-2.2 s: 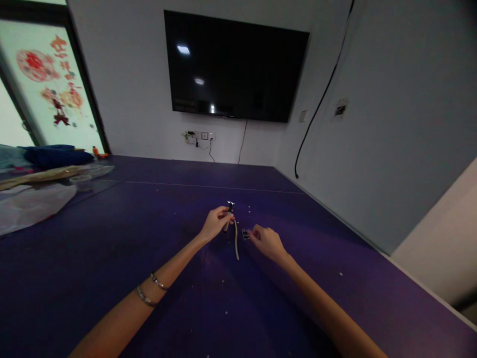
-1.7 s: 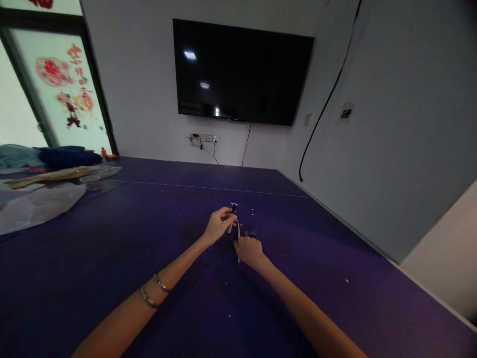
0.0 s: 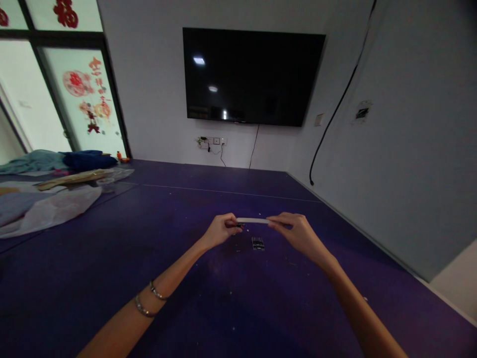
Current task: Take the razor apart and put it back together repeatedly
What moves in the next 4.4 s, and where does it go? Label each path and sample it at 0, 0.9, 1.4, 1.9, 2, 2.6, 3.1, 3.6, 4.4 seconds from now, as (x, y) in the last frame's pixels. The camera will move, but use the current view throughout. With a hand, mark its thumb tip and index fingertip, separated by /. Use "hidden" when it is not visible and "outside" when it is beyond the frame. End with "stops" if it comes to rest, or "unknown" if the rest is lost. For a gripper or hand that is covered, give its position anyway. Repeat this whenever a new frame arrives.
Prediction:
white toothbrush: (265, 221) (268, 221) (268, 223) (267, 225) (268, 223) (268, 223) (270, 223) stops
left hand: (242, 231)/(237, 228) (244, 235)/(239, 231) (244, 235)/(239, 231) (246, 236)/(241, 231) (246, 235)/(240, 231) (247, 237)/(242, 233) stops
right hand: (271, 222)/(265, 220) (273, 224)/(267, 222) (274, 225)/(267, 222) (273, 226)/(267, 223) (274, 225)/(268, 223) (275, 226)/(267, 222) (276, 225)/(269, 222) (279, 224)/(271, 221) (280, 225)/(272, 222)

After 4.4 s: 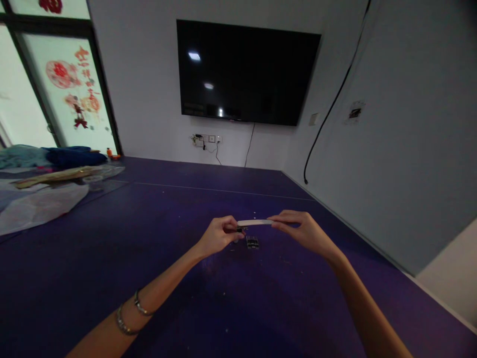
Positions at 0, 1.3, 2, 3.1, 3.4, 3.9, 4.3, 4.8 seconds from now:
white toothbrush: (268, 222) (276, 224) (275, 220) (261, 235) (256, 242) (255, 245) (254, 249) (252, 254)
left hand: (244, 238)/(239, 233) (246, 238)/(241, 234) (247, 239)/(241, 235) (232, 218)/(238, 226) (235, 222)/(238, 230) (235, 224)/(238, 231) (236, 225)/(238, 231) (240, 227)/(241, 230)
right hand: (275, 223)/(267, 220) (279, 227)/(272, 224) (279, 223)/(273, 220) (261, 235)/(258, 233) (257, 240)/(250, 242) (256, 245)/(248, 248) (255, 247)/(248, 250) (253, 248)/(247, 250)

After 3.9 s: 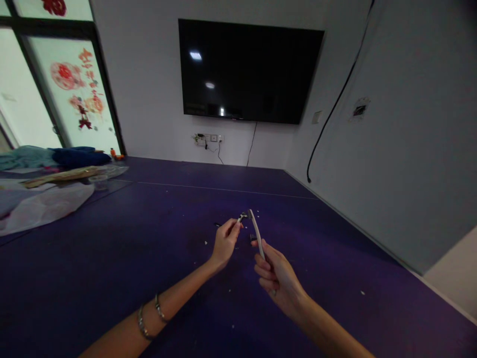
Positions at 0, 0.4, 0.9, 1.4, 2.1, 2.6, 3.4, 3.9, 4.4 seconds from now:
white toothbrush: (259, 243) (259, 247) (257, 252) (258, 251) (257, 256) (259, 253) (260, 252) (270, 241) (275, 220)
right hand: (261, 243)/(253, 246) (260, 245)/(253, 248) (259, 245)/(252, 247) (258, 246)/(251, 248) (259, 247)/(253, 250) (260, 249)/(253, 251) (260, 246)/(254, 249) (270, 237)/(264, 238) (278, 221)/(275, 228)

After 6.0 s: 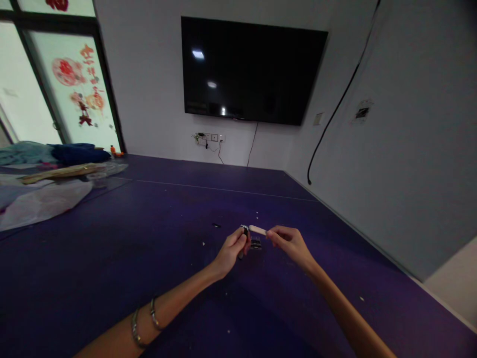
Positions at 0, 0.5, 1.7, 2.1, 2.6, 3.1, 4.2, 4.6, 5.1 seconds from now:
black and silver razor handle: (244, 242) (244, 247) (240, 239) (240, 230) (242, 239) (242, 239) (241, 234) stops
left hand: (248, 234)/(249, 243) (249, 236)/(249, 246) (245, 229)/(247, 236) (243, 231)/(250, 230) (246, 240)/(254, 239) (244, 239)/(250, 239) (243, 235)/(247, 236) stops
right hand: (268, 232)/(268, 242) (266, 233)/(266, 242) (273, 229)/(272, 239) (272, 228)/(269, 233) (265, 236)/(262, 238) (267, 237)/(262, 238) (268, 239)/(266, 243) (271, 236)/(269, 242) (263, 234)/(258, 237)

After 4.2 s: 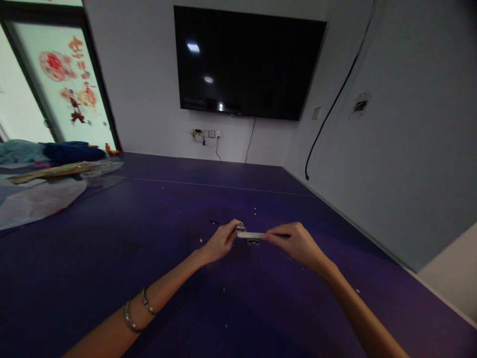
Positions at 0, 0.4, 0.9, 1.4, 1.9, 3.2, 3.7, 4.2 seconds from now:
white toothbrush: (263, 236) (266, 228) (261, 232) (249, 252) (247, 248) stops
right hand: (265, 234)/(264, 238) (268, 231)/(266, 238) (260, 230)/(255, 232) (248, 249)/(242, 258) (246, 247)/(241, 257) (253, 243)/(247, 251) (252, 247)/(247, 255) (251, 249)/(244, 256)

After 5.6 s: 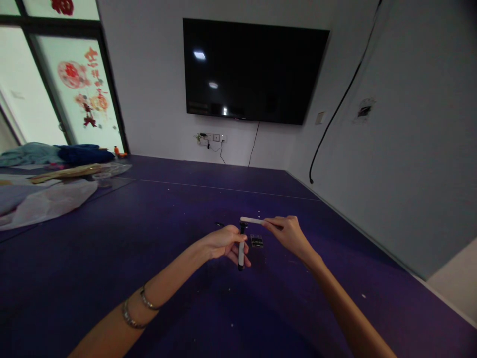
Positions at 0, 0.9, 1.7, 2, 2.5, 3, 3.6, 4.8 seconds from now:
black and silver razor handle: (241, 248) (241, 248) (240, 246) (240, 244) (239, 242) (237, 238) (242, 238) (237, 235)
white toothbrush: (262, 222) (265, 222) (267, 220) (265, 223) (273, 214) (272, 215) (253, 266) (248, 265)
left hand: (250, 239)/(246, 242) (250, 238)/(246, 240) (248, 236)/(245, 237) (249, 236)/(245, 237) (248, 235)/(246, 236) (247, 233)/(245, 233) (250, 234)/(250, 233) (244, 230)/(244, 230)
right hand: (264, 224)/(259, 224) (265, 224)/(261, 223) (269, 222)/(265, 222) (268, 224)/(264, 224) (273, 218)/(269, 214) (273, 219)/(270, 227) (252, 253)/(254, 258) (260, 238)/(257, 237)

